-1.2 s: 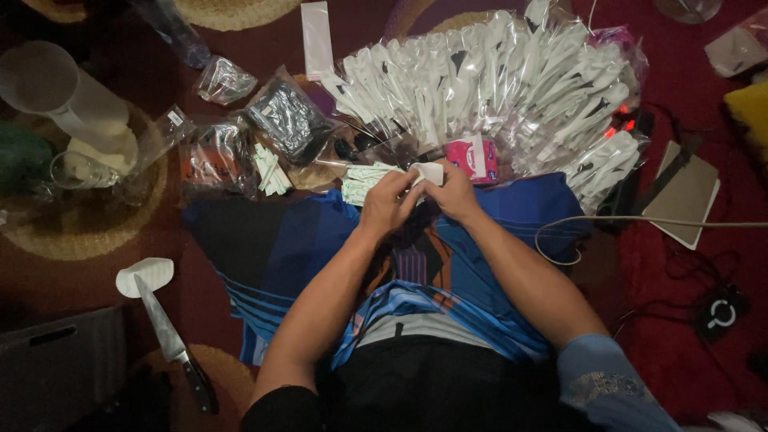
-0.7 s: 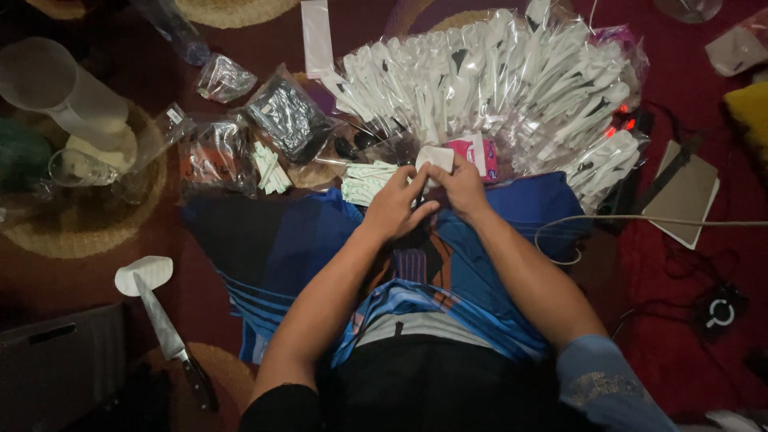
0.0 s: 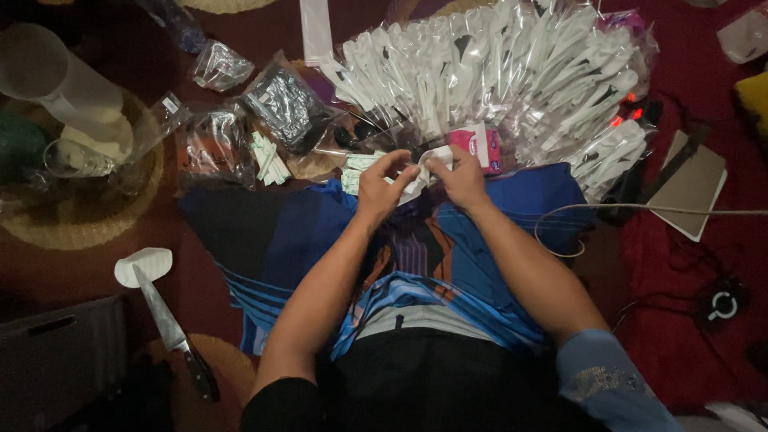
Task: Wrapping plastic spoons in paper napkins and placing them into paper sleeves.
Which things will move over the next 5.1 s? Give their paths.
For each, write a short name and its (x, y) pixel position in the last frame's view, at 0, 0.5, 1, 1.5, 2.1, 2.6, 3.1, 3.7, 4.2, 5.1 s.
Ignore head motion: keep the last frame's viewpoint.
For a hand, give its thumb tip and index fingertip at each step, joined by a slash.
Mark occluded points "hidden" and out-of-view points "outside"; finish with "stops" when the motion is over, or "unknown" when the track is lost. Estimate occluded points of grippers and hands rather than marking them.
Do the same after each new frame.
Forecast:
white plastic spoon and paper napkin bundle: (424, 172) (419, 171) (413, 172) (415, 170) (428, 163) (447, 159) (448, 164) (439, 160) (435, 160) (441, 153)
left hand: (418, 170)/(410, 154) (414, 174)/(411, 168) (408, 171)/(405, 168) (412, 170)/(411, 166) (426, 179)/(418, 164) (425, 179)/(423, 171) (429, 184)/(422, 185) (420, 186)/(426, 182) (425, 185)/(417, 191) (423, 176)/(431, 172)
right hand: (426, 163)/(433, 157) (427, 163)/(431, 132) (416, 172)/(424, 164) (419, 168)/(417, 162) (434, 152)/(440, 154) (467, 130)/(468, 148) (460, 134)/(460, 146) (455, 141)/(451, 138) (449, 144)/(446, 137) (455, 140)/(453, 146)

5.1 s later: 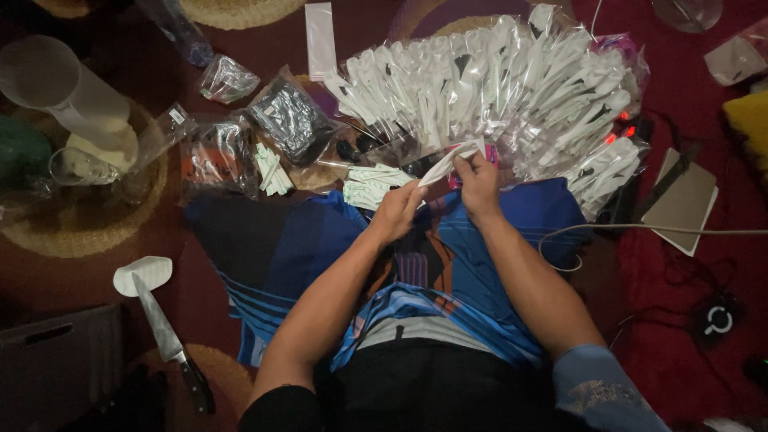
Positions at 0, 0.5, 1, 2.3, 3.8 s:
white plastic spoon and paper napkin bundle: (442, 167) (442, 167) (444, 165) (446, 163) (462, 201)
left hand: (424, 188)/(432, 185) (421, 189)/(427, 184) (425, 191)/(426, 181) (425, 187)/(427, 172) (445, 213)/(451, 203)
right hand: (455, 154)/(453, 160) (450, 158)/(450, 165) (452, 159)/(453, 166) (445, 162)/(447, 168) outside

